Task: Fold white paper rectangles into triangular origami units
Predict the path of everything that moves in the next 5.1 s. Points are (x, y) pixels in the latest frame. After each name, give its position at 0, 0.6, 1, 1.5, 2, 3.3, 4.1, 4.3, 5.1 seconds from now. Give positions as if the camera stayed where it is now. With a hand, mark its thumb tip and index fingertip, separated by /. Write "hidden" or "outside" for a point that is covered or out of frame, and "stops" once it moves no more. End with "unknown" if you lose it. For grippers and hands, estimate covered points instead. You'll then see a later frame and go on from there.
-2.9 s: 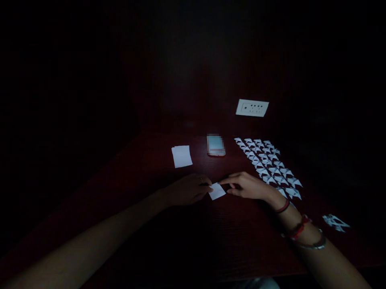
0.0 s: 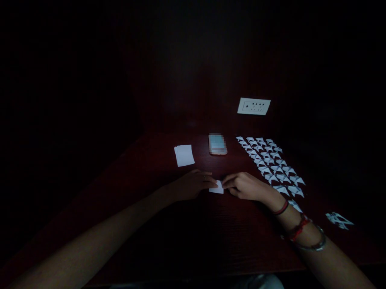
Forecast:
left hand: (201, 186)/(219, 187) (202, 186)/(219, 187) (203, 186)/(218, 187) (205, 187)/(218, 187) (208, 188)/(219, 186) (206, 189)/(221, 189) (209, 190)/(221, 190) (210, 192)/(220, 190) (212, 191)/(220, 190)
right hand: (231, 189)/(222, 192) (231, 185)/(221, 186) (231, 188)/(220, 188) (232, 188)/(220, 191) (232, 180)/(223, 181) (226, 186)/(223, 189) (227, 188)/(222, 192) stops

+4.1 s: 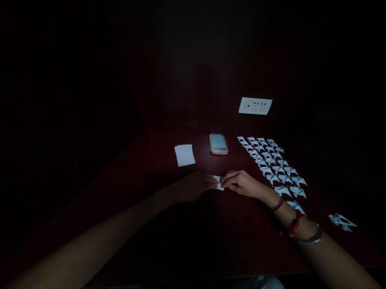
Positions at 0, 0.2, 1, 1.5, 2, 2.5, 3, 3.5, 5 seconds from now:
right hand: (227, 186)/(221, 191) (229, 187)/(221, 191) (229, 186)/(222, 188) (230, 184)/(221, 179) (230, 188)/(222, 184) (225, 178)/(222, 180) (224, 178)/(221, 180) (222, 177)/(222, 179) (227, 181)/(219, 180)

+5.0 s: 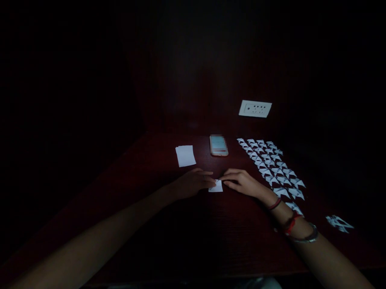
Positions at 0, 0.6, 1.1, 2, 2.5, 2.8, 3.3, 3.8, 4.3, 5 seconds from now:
right hand: (227, 183)/(220, 182) (226, 188)/(223, 189) (226, 189)/(222, 190) (225, 184)/(225, 182) (226, 182)/(224, 184) (226, 185)/(222, 184) (228, 189)/(223, 193) (229, 188)/(221, 189) (230, 188)/(222, 190) (229, 192)/(222, 190)

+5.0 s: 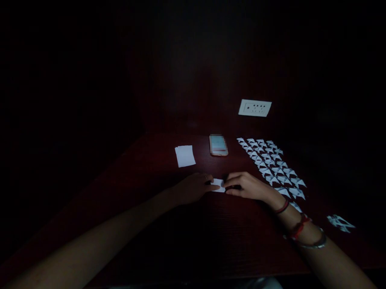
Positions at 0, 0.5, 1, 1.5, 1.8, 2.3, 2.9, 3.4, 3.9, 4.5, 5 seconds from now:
right hand: (229, 192)/(223, 191) (229, 187)/(227, 189) (230, 184)/(228, 187) (229, 184)/(228, 187) (228, 184)/(227, 187) (230, 188)/(224, 192) (226, 183)/(225, 185) (226, 182)/(225, 185) (227, 183)/(225, 185) (230, 183)/(224, 184) (231, 187)/(223, 191)

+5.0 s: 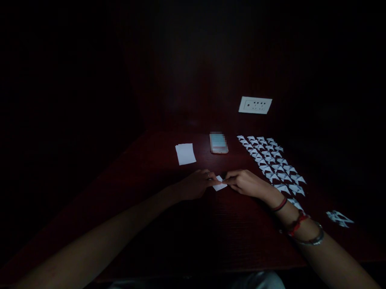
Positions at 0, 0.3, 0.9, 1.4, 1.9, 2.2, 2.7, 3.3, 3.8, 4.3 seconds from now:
right hand: (231, 185)/(224, 188) (236, 182)/(229, 185) (226, 182)/(226, 183) (227, 183)/(225, 185) (226, 187)/(224, 190) (227, 188)/(224, 191) (228, 189)/(223, 191) (231, 188)/(225, 191) (230, 187)/(221, 187) (228, 187)/(223, 177)

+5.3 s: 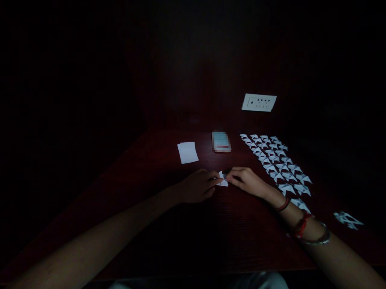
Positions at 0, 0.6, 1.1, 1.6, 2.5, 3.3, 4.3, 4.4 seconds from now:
right hand: (229, 179)/(226, 182) (230, 181)/(227, 183) (231, 180)/(229, 183) (230, 180)/(230, 182) (232, 178)/(232, 180) (237, 184)/(232, 188) (232, 182)/(229, 183) (232, 181)/(229, 182)

